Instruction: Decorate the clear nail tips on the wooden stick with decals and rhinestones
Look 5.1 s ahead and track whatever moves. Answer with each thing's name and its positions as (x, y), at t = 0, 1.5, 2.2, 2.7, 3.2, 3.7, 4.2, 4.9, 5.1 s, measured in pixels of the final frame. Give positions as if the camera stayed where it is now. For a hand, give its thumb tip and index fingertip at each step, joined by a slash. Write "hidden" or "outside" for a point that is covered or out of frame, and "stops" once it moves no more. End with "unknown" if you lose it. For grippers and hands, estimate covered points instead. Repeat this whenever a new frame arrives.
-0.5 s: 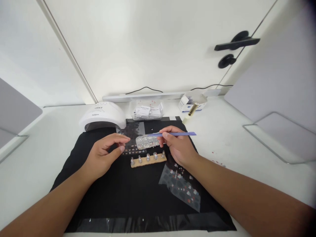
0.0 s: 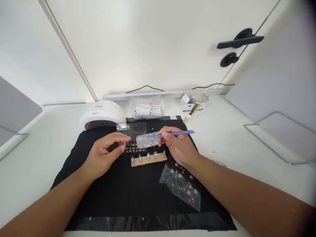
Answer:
purple tweezers: (171, 134) (170, 133) (170, 139) (170, 143) (170, 143) (172, 150) (173, 149) stops
left hand: (125, 145)/(130, 141) (126, 148)/(130, 141) (126, 147)/(126, 135) stops
right hand: (161, 133)/(162, 134) (163, 129)/(164, 133) (161, 137)/(162, 138) (159, 143)/(160, 141) (159, 142)/(159, 142) (157, 150)/(156, 149) (158, 149)/(156, 147) (162, 148)/(160, 145) (162, 146)/(160, 145)

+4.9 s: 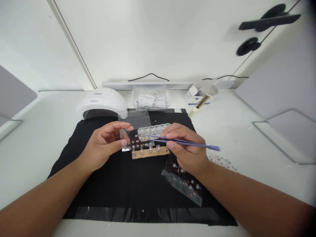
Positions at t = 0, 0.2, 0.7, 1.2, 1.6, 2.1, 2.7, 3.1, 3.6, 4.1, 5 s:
purple tweezers: (182, 142) (182, 142) (181, 141) (179, 142) (177, 141) (178, 146) (181, 143) (170, 145) (175, 132) stops
clear sheet of small oval decals: (137, 132) (136, 133) (134, 131) (129, 131) (130, 132) (127, 136) (128, 130) (129, 131) (128, 130) (129, 129) (129, 132)
left hand: (129, 140)/(130, 126) (129, 140)/(130, 126) (126, 137)/(127, 125) (122, 132)/(123, 124) (122, 132)/(123, 124) (124, 133)/(125, 127) (123, 132)/(125, 125) (125, 133)/(128, 127) (124, 132)/(127, 127) (124, 131)/(126, 126) (126, 131)/(129, 128)
right hand: (167, 141)/(166, 138) (167, 139)/(166, 138) (167, 139)/(165, 138) (165, 141)/(162, 139) (162, 140)/(161, 139) (159, 143)/(158, 141) (161, 141)/(159, 137) (156, 146)/(152, 140) (164, 131)/(162, 127) (165, 131)/(162, 127) (164, 128)/(161, 131)

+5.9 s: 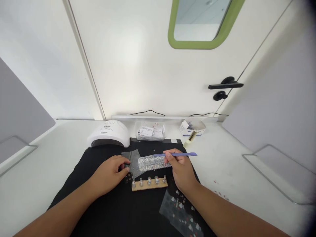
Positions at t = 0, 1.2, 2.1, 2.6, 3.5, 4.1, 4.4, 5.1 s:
purple tweezers: (175, 155) (283, 148) (189, 137) (187, 141) (190, 142) (177, 145) (178, 144) (185, 145)
left hand: (127, 167)/(131, 165) (127, 163)/(130, 157) (128, 167)/(131, 163) stops
right hand: (166, 150)/(163, 154) (275, 141)/(244, 130) (182, 135)/(180, 140) (182, 138)/(181, 141) (184, 137)/(181, 139) (174, 143)/(171, 142) (174, 145)/(172, 140) (175, 142)/(181, 145)

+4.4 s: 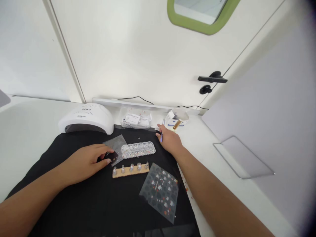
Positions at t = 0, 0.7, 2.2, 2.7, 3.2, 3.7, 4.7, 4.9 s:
purple tweezers: (162, 133) (169, 133) (164, 110) (172, 145) (161, 142) stops
small white square packet: (157, 129) (160, 132) (145, 115) stops
left hand: (110, 158)/(113, 153) (109, 157)/(114, 152) (110, 159)/(116, 155) (110, 159)/(116, 154) (110, 159)/(114, 153) (107, 157)/(93, 164) (108, 155)/(112, 155) (109, 156)/(112, 156)
right hand: (158, 134)/(157, 129) (160, 131)/(166, 133) (156, 105)/(157, 113) (174, 141)/(160, 139) (157, 143)/(152, 139) (157, 142)/(150, 138) (156, 142)/(154, 142) (155, 143)/(153, 142)

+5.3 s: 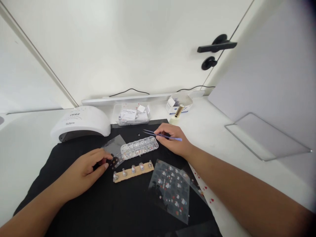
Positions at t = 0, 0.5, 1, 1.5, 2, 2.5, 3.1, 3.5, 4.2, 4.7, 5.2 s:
purple tweezers: (163, 136) (170, 128) (167, 127) stops
left hand: (108, 163)/(112, 160) (109, 163)/(113, 161) (110, 164)/(117, 153) (114, 169)/(116, 147) (113, 166)/(115, 149) (113, 166)/(116, 151) (114, 167)/(116, 153) (114, 167)/(116, 153) (114, 168)/(117, 154) (114, 167)/(114, 145) (113, 166)/(114, 145)
right hand: (157, 137)/(155, 136) (164, 128)/(163, 129) (161, 126)/(160, 125) (160, 126)/(160, 126) (160, 126)/(160, 126) (161, 127)/(160, 126) (161, 127)/(160, 126) (160, 128)/(159, 126) (159, 129)/(159, 127) stops

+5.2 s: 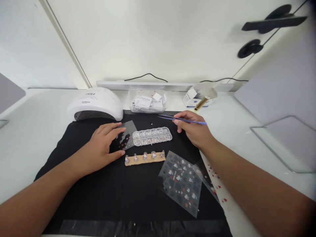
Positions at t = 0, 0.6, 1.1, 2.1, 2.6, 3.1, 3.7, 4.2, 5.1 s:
left hand: (124, 150)/(125, 130) (123, 149)/(125, 131) (123, 147)/(126, 131) (123, 148)/(124, 145) (125, 151)/(127, 134) (117, 158)/(128, 150) (126, 160)/(127, 156) (128, 160)/(129, 155) (124, 160)/(126, 157)

